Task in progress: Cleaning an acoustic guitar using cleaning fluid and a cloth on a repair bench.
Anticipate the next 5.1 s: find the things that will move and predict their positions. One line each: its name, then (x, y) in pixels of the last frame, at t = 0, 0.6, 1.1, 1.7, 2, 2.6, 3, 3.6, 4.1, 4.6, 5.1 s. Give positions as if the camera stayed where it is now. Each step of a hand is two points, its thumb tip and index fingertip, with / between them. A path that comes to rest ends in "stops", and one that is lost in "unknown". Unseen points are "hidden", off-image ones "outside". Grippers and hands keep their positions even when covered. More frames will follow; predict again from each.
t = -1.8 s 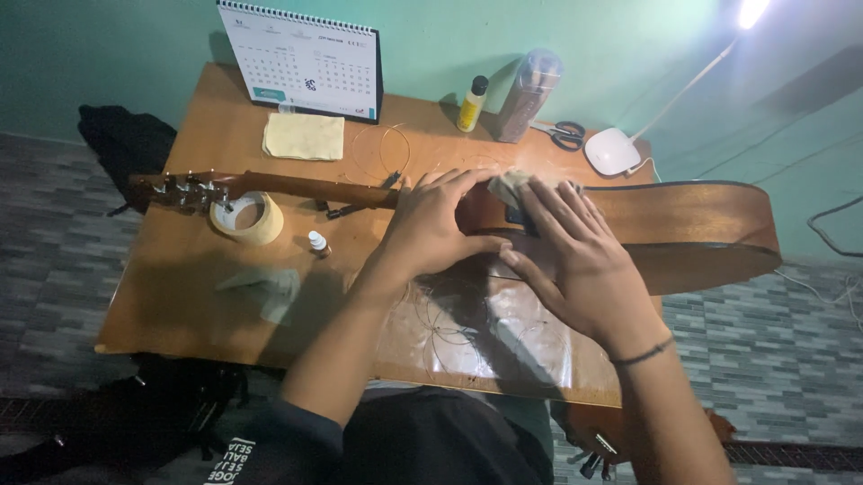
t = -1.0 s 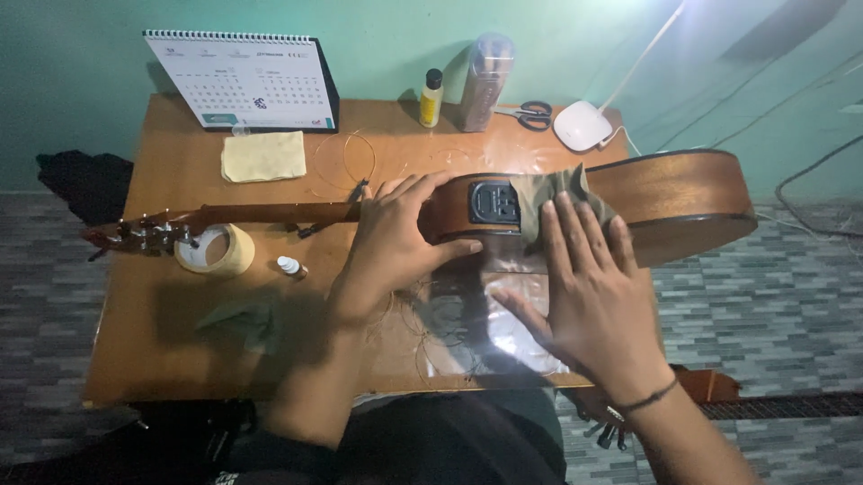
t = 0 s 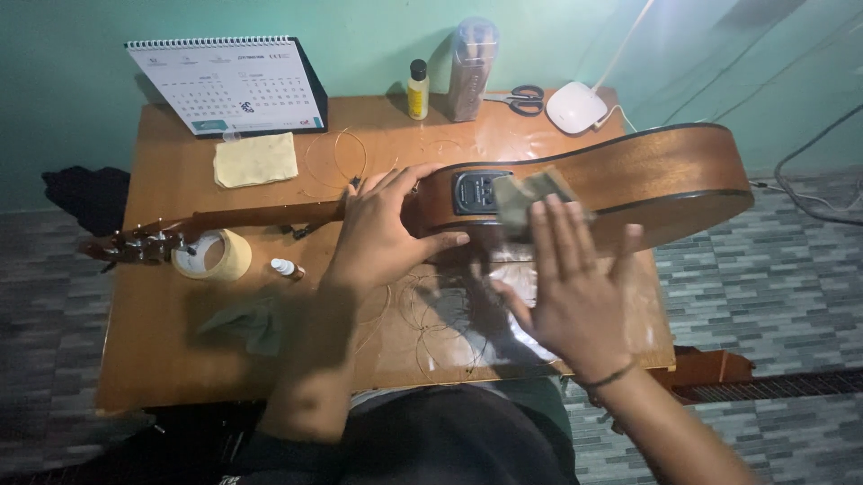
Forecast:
brown wooden acoustic guitar: (566, 199) (573, 191) (568, 196) (588, 194) (563, 194) (565, 199) (551, 202) (560, 197) (565, 196) (569, 203) (563, 207)
grey-green wiping cloth: (537, 202) (461, 185) (555, 178) (560, 187) (645, 137) (726, 139) (608, 173) (674, 154) (694, 147) (708, 157) (798, 153)
left hand: (469, 240)/(442, 170) (454, 235)/(434, 170) (496, 247)/(472, 148) (523, 227)/(499, 163) (523, 227)/(499, 162) (526, 225)/(502, 162) (526, 226)/(503, 166) (526, 224)/(503, 163) (527, 224)/(499, 162) (544, 229)/(501, 159) (739, 207)/(690, 126)
right hand: (492, 285)/(537, 209) (446, 230)/(440, 161) (487, 274)/(542, 173) (487, 286)/(536, 187) (536, 216)/(628, 131) (684, 182)/(737, 128) (526, 269)/(573, 181) (549, 211)/(622, 127) (568, 239)/(668, 137) (648, 241)/(713, 162) (824, 224)/(761, 144)

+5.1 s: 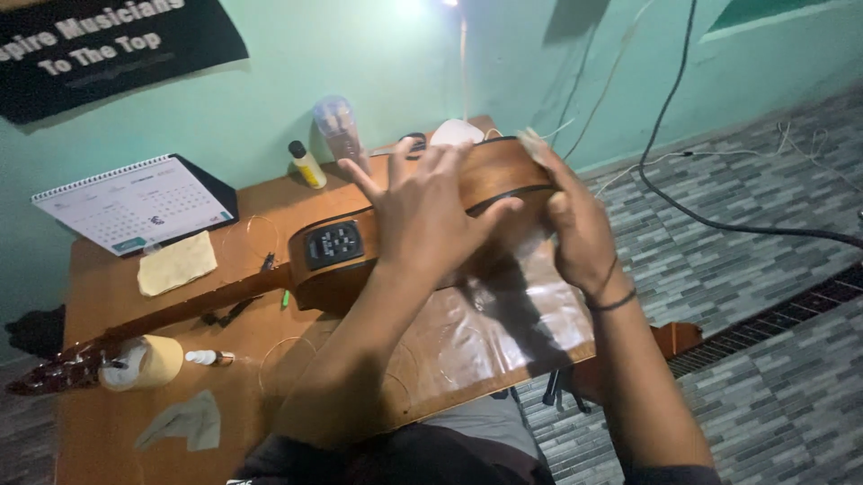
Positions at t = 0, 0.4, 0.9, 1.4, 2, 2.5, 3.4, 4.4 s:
brown wooden acoustic guitar: (384, 240) (394, 244) (421, 241) (419, 232) (453, 224) (457, 223) stops
grey-green wiping cloth: (537, 145) (523, 151) (545, 156) (566, 159) (537, 235) (558, 233) (567, 214) (526, 270)
left hand: (523, 200)/(470, 144) (521, 202)/(463, 141) (541, 197)/(480, 146) (547, 185)/(484, 151) (546, 185)/(487, 149) (539, 189)/(481, 148) (549, 189)/(488, 148) (547, 187)/(492, 143)
right hand: (558, 200)/(527, 143) (547, 199)/(532, 144) (584, 220)/(557, 177) (589, 209)/(553, 158) (543, 259)/(544, 240) (568, 268)/(557, 240) (607, 225)/(547, 199) (567, 252)/(551, 253)

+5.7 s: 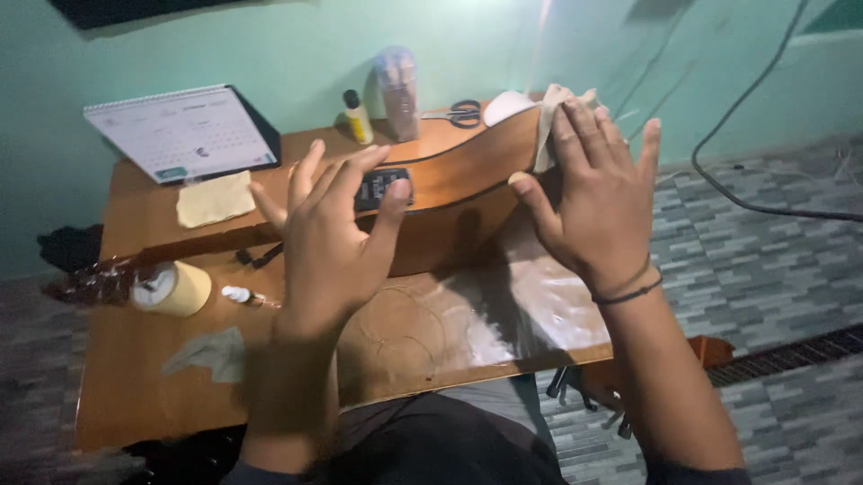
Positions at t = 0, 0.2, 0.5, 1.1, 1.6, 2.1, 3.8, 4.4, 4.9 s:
brown wooden acoustic guitar: (458, 195) (442, 202) (424, 214) (431, 210) (430, 205) (416, 210) (420, 220) hidden hidden
grey-green wiping cloth: (558, 124) (524, 148) (444, 180) (422, 208) (411, 210) (355, 222) (330, 224) (322, 247) (324, 232)
left hand: (399, 185)/(393, 156) (310, 212)/(314, 191) (304, 240)/(288, 227) (407, 217)/(389, 201) (370, 205)/(371, 211) (319, 226)/(329, 221) (373, 250)/(319, 185) (388, 297)/(324, 217) (391, 292)/(336, 202)
right hand: (512, 179)/(554, 111) (446, 223)/(487, 135) (403, 249)/(422, 181) (440, 256)/(418, 208) (423, 266)/(409, 214) (384, 273)/(350, 242) (472, 123)/(474, 63) unknown

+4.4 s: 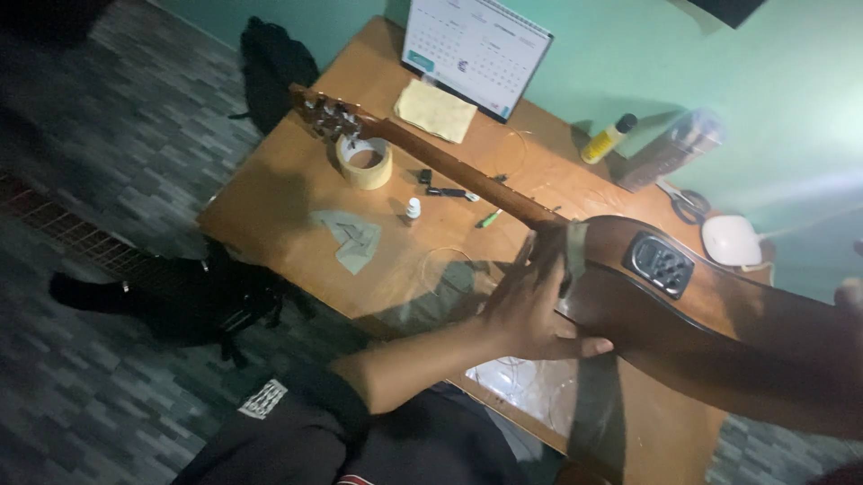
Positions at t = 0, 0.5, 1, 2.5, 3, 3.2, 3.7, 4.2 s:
grey-green wiping cloth: (569, 256) (573, 241) (562, 234) (481, 199) (530, 209) (486, 172) (525, 208) (412, 122)
left hand: (609, 352)/(584, 230) (608, 347)/(593, 220) (588, 358)/(541, 273) (516, 292)/(493, 189) (545, 306)/(540, 186) (532, 264)/(486, 148) (505, 204)/(541, 191) (456, 215)/(416, 112)

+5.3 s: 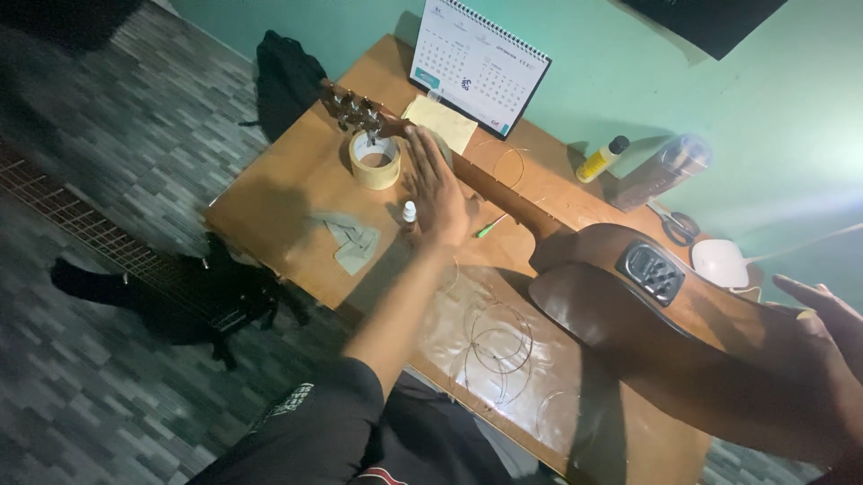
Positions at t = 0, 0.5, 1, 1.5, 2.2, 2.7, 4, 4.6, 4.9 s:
brown wooden acoustic guitar: (674, 327) (676, 330) (674, 330) (672, 327) (670, 323) (649, 312) (625, 311) (625, 309) (625, 304)
grey-green wiping cloth: (434, 148) (484, 179) (507, 221) (530, 262) (460, 262) (470, 237) (452, 232) (460, 244) (465, 264)
left hand: (482, 195)/(420, 132) (501, 233)/(484, 168) (532, 311)/(545, 249) (539, 260)/(537, 246) (466, 237)/(468, 235) (477, 176)/(484, 195) (475, 202)/(476, 217) (479, 213)/(477, 229) (472, 225)/(478, 237)
right hand: (813, 289)/(772, 281) (798, 313)/(773, 284) (802, 321)/(777, 282) (814, 316)/(782, 281) (744, 299)/(767, 277) (602, 261)/(675, 234) (628, 217)/(642, 238) (620, 218)/(623, 223) (630, 211)/(637, 233)

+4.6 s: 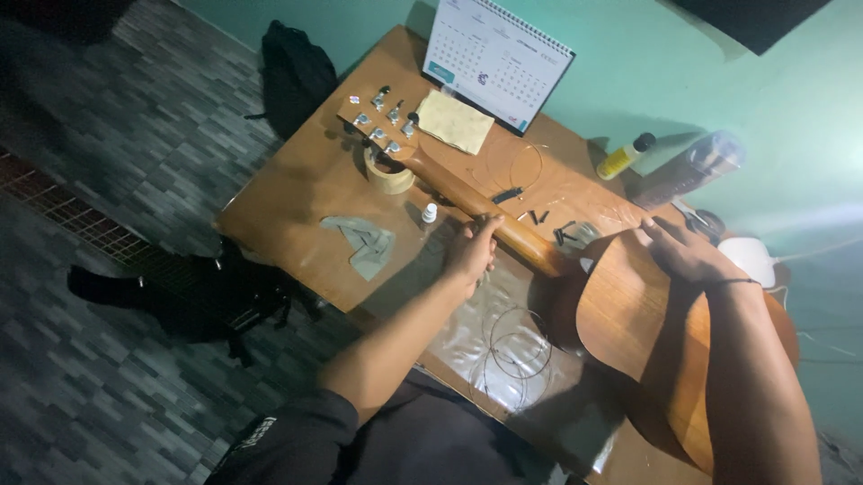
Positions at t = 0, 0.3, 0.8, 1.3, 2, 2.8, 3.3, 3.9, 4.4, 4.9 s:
grey-green wiping cloth: (480, 249) (485, 269) (573, 313) (619, 348) (640, 323) (672, 267) (642, 264) (668, 268) (778, 379) (668, 280)
left hand: (500, 217)/(497, 233) (493, 229)/(498, 241) (596, 319)/(589, 305) (619, 342)/(611, 334) (560, 277)/(585, 252) (590, 254)/(592, 238) (585, 253)/(579, 235) (591, 255)/(584, 235) (588, 255)/(587, 240) (580, 258)/(583, 246)
right hand: (645, 221)/(646, 224) (657, 215)/(662, 237) (572, 337)/(599, 323) (642, 361)/(640, 350) (644, 339)/(639, 321) (625, 264)/(649, 230) (599, 285)/(618, 243) (620, 275)/(641, 247) (734, 357)/(759, 341) (629, 293)/(650, 254)

